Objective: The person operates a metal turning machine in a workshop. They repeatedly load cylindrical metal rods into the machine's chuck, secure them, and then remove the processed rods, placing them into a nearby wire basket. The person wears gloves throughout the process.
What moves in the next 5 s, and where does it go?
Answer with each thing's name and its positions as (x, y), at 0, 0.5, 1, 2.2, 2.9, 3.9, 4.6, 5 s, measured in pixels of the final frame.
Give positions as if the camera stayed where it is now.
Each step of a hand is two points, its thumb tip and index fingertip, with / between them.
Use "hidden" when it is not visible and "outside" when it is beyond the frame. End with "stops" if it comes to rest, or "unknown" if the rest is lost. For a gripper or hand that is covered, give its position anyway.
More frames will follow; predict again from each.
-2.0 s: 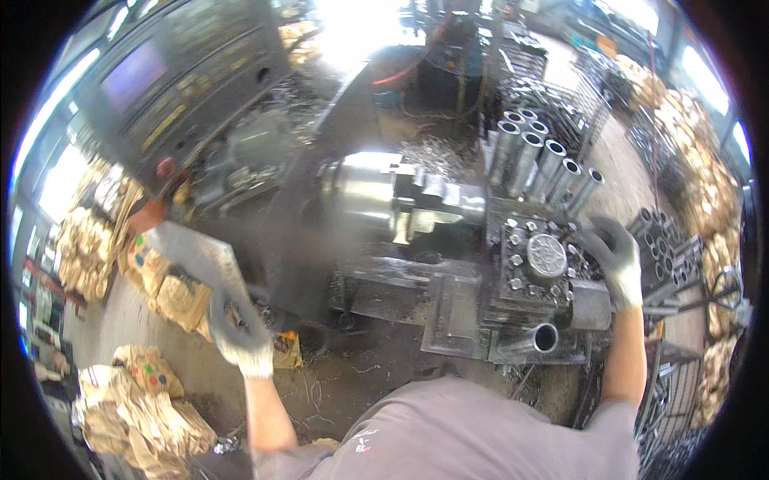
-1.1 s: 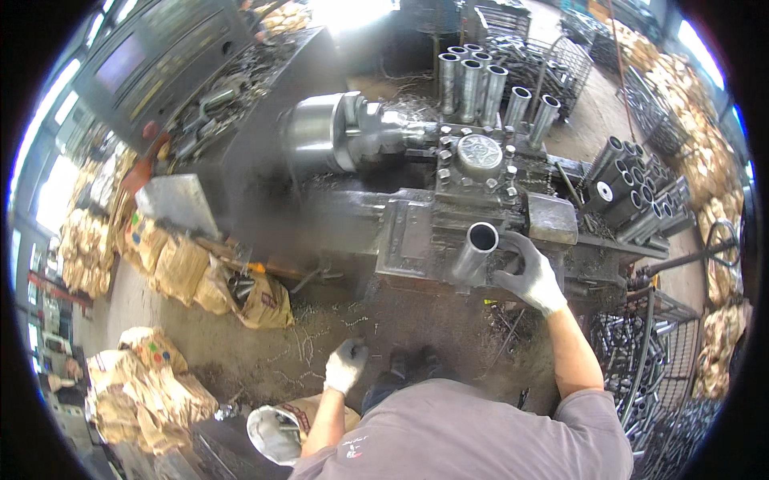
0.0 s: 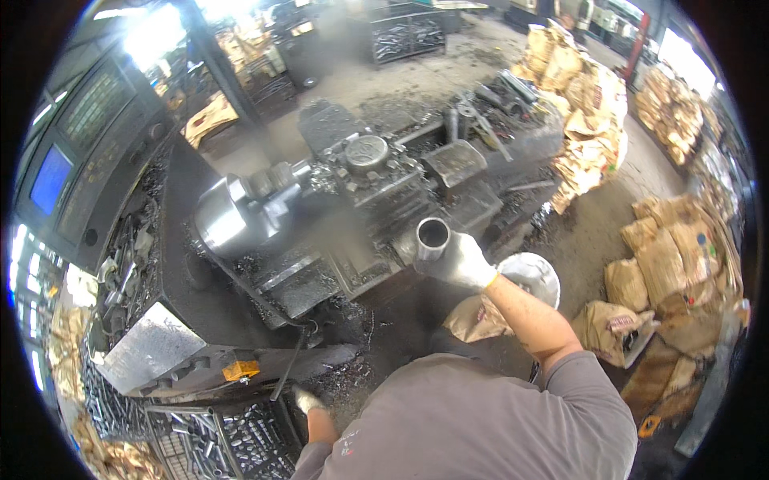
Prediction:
hollow steel tube: (431, 241) (416, 223) (416, 223) (416, 223) (416, 223) (416, 223) (386, 266) (303, 294)
hollow steel tube: (292, 175) (292, 175) (292, 175) (299, 173) (362, 82) (496, 294) hidden hidden
curved metal half sleeve: hidden hidden hidden hidden hidden (330, 301) (366, 309) (297, 303)
curved metal half sleeve: hidden hidden hidden hidden hidden (359, 270) (359, 270) (342, 237)
left hand: (293, 383)/(301, 384) (249, 398)/(241, 401) (291, 367)/(287, 367) (234, 201)/(213, 178) (236, 204)/(212, 180) (303, 279)/(330, 274) (338, 278)/(366, 275) (269, 277)/(295, 271)
right hand: (420, 266)/(428, 240) (400, 164)/(389, 154) (318, 166)/(314, 161) (324, 182)/(315, 181) (352, 98)/(354, 59) (522, 319)/(519, 315) (390, 287)/(369, 258) (349, 264)/(348, 252)

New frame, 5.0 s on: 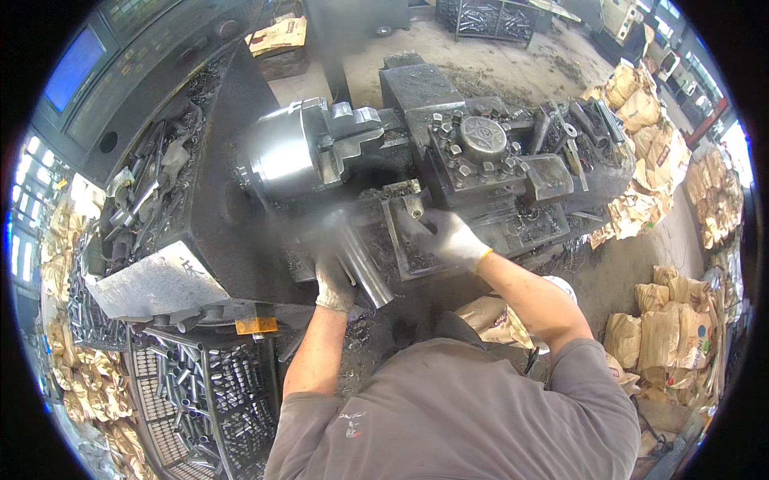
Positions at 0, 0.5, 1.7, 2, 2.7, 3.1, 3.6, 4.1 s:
hollow steel tube: (359, 262) (367, 103) (372, 126) (385, 130) (385, 130) (385, 130) hidden hidden
curved metal half sleeve: (345, 266) (355, 119) hidden hidden hidden hidden hidden hidden
curved metal half sleeve: (415, 210) (352, 99) hidden hidden hidden hidden hidden hidden
left hand: (321, 229)/(352, 230) (322, 220)/(322, 199) (254, 340)/(264, 340) (257, 351)/(247, 352) (236, 65)/(201, 42) (310, 280)/(290, 266) (477, 456)/(478, 455) (560, 457)/(546, 454)
right hand: (415, 241)/(415, 227) (403, 122)/(386, 88) (398, 142)/(386, 133) (454, 114)/(451, 97) (459, 110)/(464, 105) (457, 102)/(455, 92) (411, 95)/(400, 88) outside

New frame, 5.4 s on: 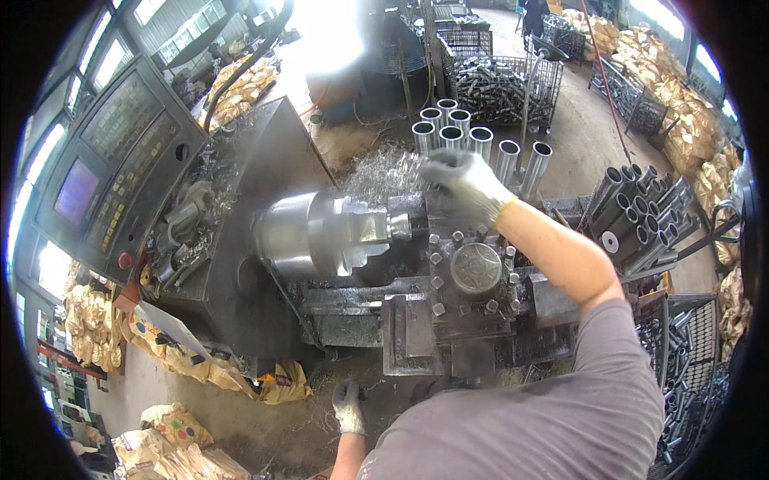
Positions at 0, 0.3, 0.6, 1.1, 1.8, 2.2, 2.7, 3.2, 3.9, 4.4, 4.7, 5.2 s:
hollow steel tube: (398, 224) (398, 224) (398, 224) (405, 220) (405, 226) (424, 205) (372, 364) (394, 363) (479, 357) stops
hollow steel tube: (478, 145) (478, 145) (481, 161) (338, 259) (347, 275) (408, 313) (412, 312) (412, 312) (371, 304) (354, 345) (394, 338) (422, 207)
curved metal half sleeve: hidden hidden hidden hidden hidden hidden (360, 352) (371, 387) (398, 355) (383, 335) (389, 328) hidden
left hand: (353, 379)/(357, 380) (358, 352)/(359, 350) (381, 311)/(366, 287) (363, 254)/(357, 257) (375, 269)/(361, 259) (426, 317)/(410, 300) (390, 366)/(397, 350) (345, 359)/(378, 357) (356, 292)/(347, 279) (309, 321)/(345, 309) (381, 285)/(409, 285) (361, 309)/(352, 294)
right hand: (420, 171)/(420, 161) (416, 140)/(412, 131) (475, 153)/(482, 147) (412, 226)/(407, 196) (432, 247)/(415, 225) (457, 206)/(455, 190) (402, 390)/(413, 337) (404, 398)/(409, 375) (420, 393)/(418, 369) (386, 337)/(399, 333) (374, 363)/(392, 340) (451, 207)/(441, 187)

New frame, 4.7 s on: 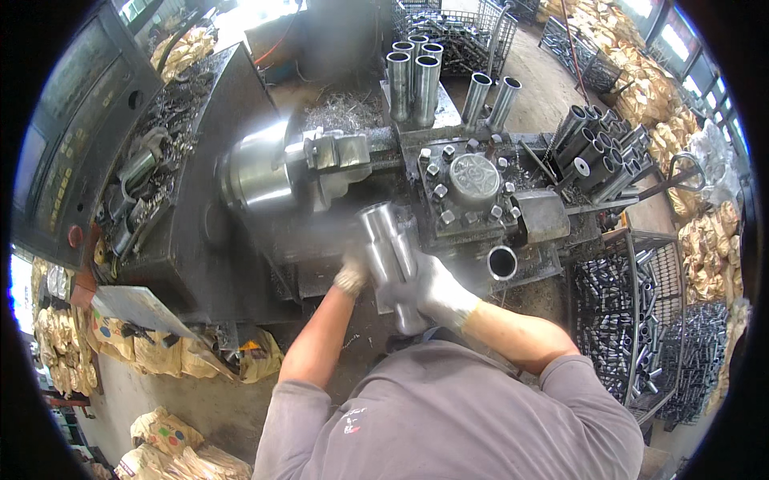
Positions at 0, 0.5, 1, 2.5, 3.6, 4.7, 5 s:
hollow steel tube: (500, 262) (500, 262) (500, 262) (500, 262) outside outside outside
hollow steel tube: (394, 266) (399, 135) (372, 153) (379, 154) hidden hidden hidden
left hand: (361, 219)/(387, 220) (342, 249)/(330, 236) (244, 358)/(255, 355) (117, 185)/(80, 181) outside/(478, 478) (578, 473)/(573, 474) outside
right hand: (378, 297)/(388, 272) (428, 134)/(415, 116) (393, 171)/(384, 153) (566, 278)/(566, 259) outside unknown

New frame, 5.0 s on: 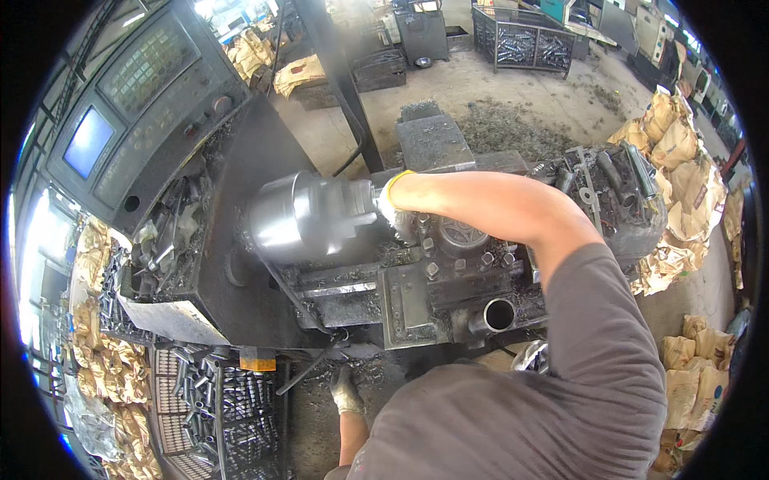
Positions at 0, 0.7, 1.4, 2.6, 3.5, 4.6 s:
hollow steel tube: (365, 199) (375, 203) (420, 163) (510, 385) hidden hidden
hollow steel tube: (490, 318) (490, 318) (490, 318) (490, 318) (373, 360) (388, 202)
left hand: (346, 366)/(348, 365) (299, 308)/(288, 302) (295, 215)/(274, 191) (340, 324)/(369, 324) (356, 317)/(379, 325) (339, 289)/(337, 270)
right hand: (416, 237)/(412, 224) (393, 209)/(398, 190) (445, 185)/(442, 162) (517, 416)/(518, 410) (429, 336)/(426, 318) (412, 219)/(400, 200)

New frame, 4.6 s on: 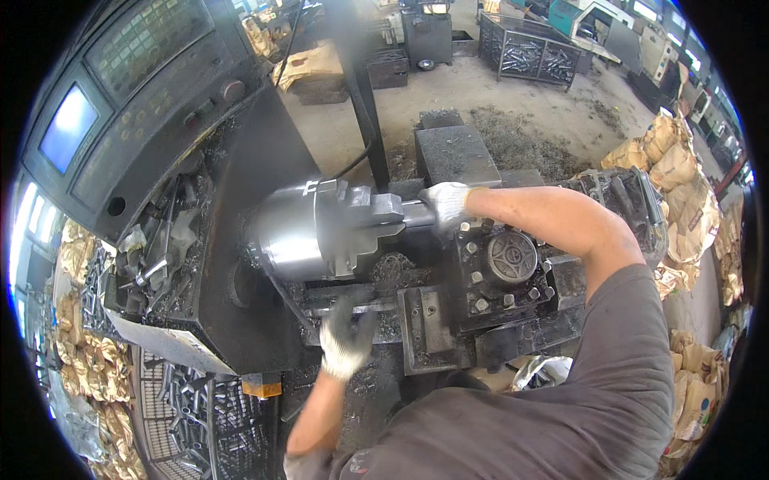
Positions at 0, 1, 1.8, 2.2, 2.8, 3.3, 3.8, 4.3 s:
hollow steel tube: (415, 215) (390, 227) (390, 227) hidden hidden hidden hidden hidden
left hand: (363, 311)/(362, 290) (243, 400)/(221, 397) (334, 384)/(326, 377) outside outside outside outside outside
right hand: (440, 235)/(425, 212) (440, 355)/(426, 337) (401, 425)/(387, 412) outside outside outside (181, 402)/(173, 400) (179, 378)/(178, 377)

